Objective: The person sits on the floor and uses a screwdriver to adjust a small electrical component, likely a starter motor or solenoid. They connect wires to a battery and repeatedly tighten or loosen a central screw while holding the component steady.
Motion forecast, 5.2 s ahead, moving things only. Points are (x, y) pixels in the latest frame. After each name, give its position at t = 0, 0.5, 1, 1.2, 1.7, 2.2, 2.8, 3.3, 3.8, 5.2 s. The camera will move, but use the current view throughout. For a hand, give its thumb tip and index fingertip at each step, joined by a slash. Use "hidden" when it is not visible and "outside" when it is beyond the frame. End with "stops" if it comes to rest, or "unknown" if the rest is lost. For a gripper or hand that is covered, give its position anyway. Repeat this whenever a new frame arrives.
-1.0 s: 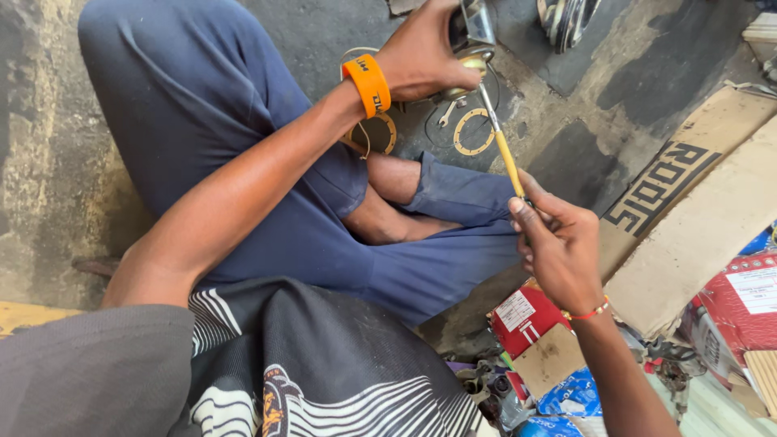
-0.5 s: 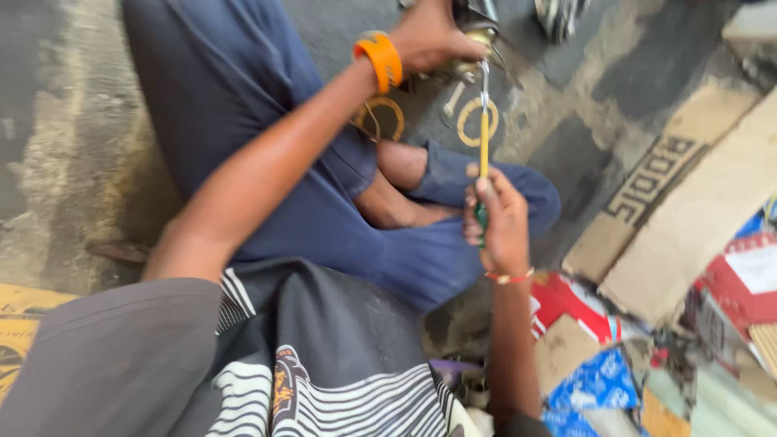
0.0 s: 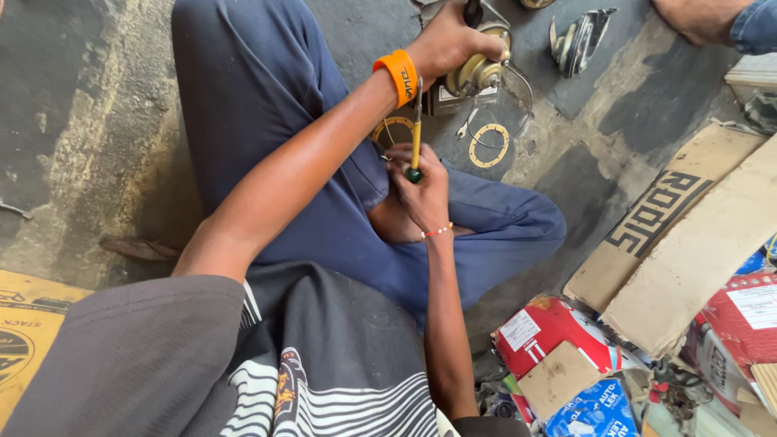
yellow screwdriver with green handle: (416, 136) (506, 120) (499, 99) (493, 95) (495, 94) (492, 98) (466, 180) (524, 105) (538, 131) (590, 175)
round brass-coloured horn with black bracket: (476, 58) (481, 59) (481, 59) (479, 60) (480, 61) (480, 59) (483, 57) (486, 60) (495, 51) (505, 51)
white wire: (390, 135) (427, 153) (421, 146) (419, 145) (422, 149) (425, 150) (412, 135) stops
left hand: (501, 50)/(498, 17) (503, 51)/(497, 29) (504, 51)/(497, 30) (503, 49)/(498, 26) (504, 53)/(496, 14) (502, 54)/(498, 22) (500, 51)/(498, 21) (507, 52)/(505, 23) (520, 52)/(512, 24) (530, 46)/(516, 5)
right hand: (394, 165)/(392, 155) (473, 131)/(479, 120) (470, 117)/(474, 103) (470, 118)/(474, 104) (473, 119)/(476, 105) (467, 124)/(471, 113) (451, 178)/(456, 173) (485, 120)/(481, 124) (495, 126)/(486, 124) (539, 164)/(537, 159)

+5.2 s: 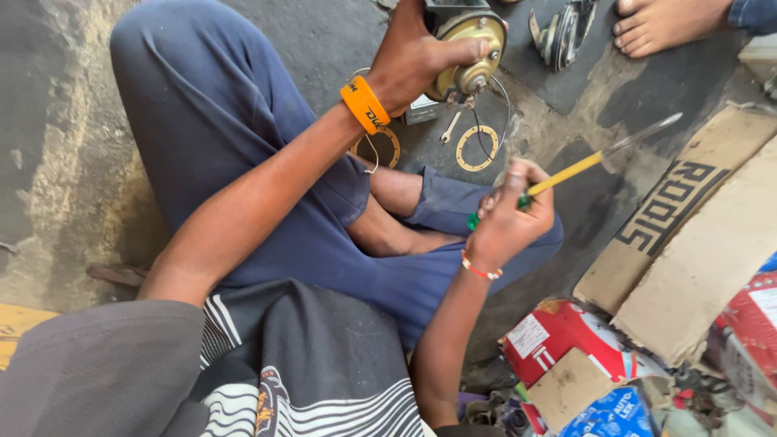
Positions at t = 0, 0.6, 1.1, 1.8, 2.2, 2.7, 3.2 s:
yellow screwdriver with green handle: (568, 172) (503, 100) (500, 103) (462, 145) (499, 127) (517, 126) (444, 182)
round brass-coloured horn with black bracket: (466, 53) (468, 59) (482, 57) (454, 59) (461, 58) (464, 62) (436, 2)
left hand: (489, 47)/(474, 6) (486, 57)/(472, 11) (492, 81)/(508, 44) (476, 41)/(471, 29) (474, 36)/(474, 24) (482, 46)/(479, 26) outside
right hand: (515, 165)/(513, 159) (466, 113)/(471, 115) (481, 113)/(466, 121) (466, 122)/(476, 119) (470, 117)/(483, 133) (475, 126)/(476, 125) (425, 175)/(437, 177)

